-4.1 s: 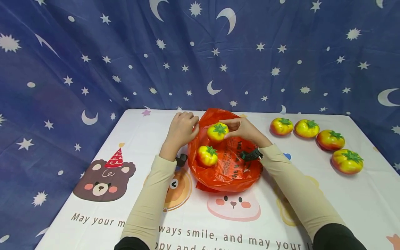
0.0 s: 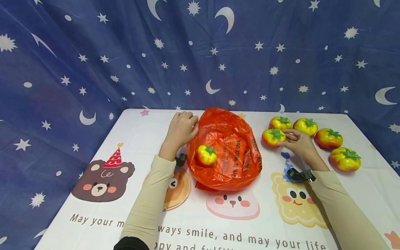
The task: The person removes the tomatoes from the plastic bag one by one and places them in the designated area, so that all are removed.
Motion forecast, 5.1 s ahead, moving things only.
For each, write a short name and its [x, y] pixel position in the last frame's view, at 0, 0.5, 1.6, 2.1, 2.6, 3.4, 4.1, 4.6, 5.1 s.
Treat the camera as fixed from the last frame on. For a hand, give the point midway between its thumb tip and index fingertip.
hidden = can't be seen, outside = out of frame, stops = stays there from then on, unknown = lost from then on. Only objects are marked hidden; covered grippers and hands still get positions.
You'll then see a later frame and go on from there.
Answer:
right hand: [279, 135] [279, 136] [280, 137] [280, 137] [283, 135] [287, 130] [277, 130] [255, 128] [236, 133]

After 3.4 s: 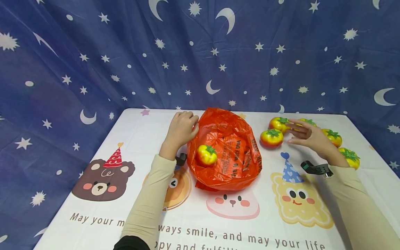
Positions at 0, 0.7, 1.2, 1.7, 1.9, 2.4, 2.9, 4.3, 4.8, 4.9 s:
right hand: [287, 131] [277, 130] [256, 129] [236, 133] [230, 135] [219, 140] [213, 144] [208, 150] stops

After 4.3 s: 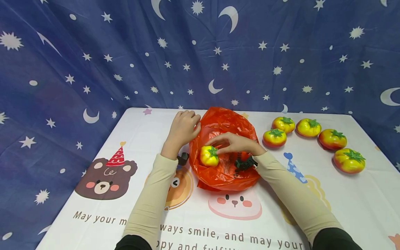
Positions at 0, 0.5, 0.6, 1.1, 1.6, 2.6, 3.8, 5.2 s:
yellow-red tomato: [209, 156] [209, 155] [209, 155] [208, 156] [209, 156] [212, 154] [210, 154] [216, 146]
right hand: [210, 150] [211, 149] [211, 149] [210, 150] [212, 149] [213, 148] [213, 149] [221, 142]

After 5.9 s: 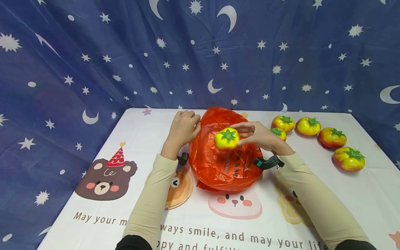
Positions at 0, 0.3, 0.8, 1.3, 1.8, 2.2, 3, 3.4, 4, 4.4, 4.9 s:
yellow-red tomato: [227, 139] [232, 138] [241, 137] [253, 136] [264, 137] [271, 138] [289, 142] [295, 142] [299, 145] stops
right hand: [233, 135] [237, 135] [246, 134] [259, 134] [270, 134] [278, 135] [295, 140] [301, 140] [305, 142] stops

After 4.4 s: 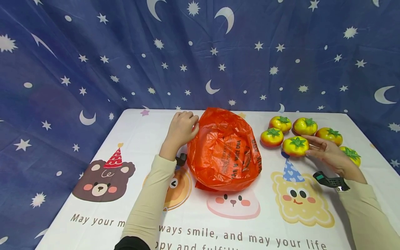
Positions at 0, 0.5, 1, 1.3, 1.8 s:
right hand: [302, 143] [301, 143] [303, 142] [304, 142] [308, 138]

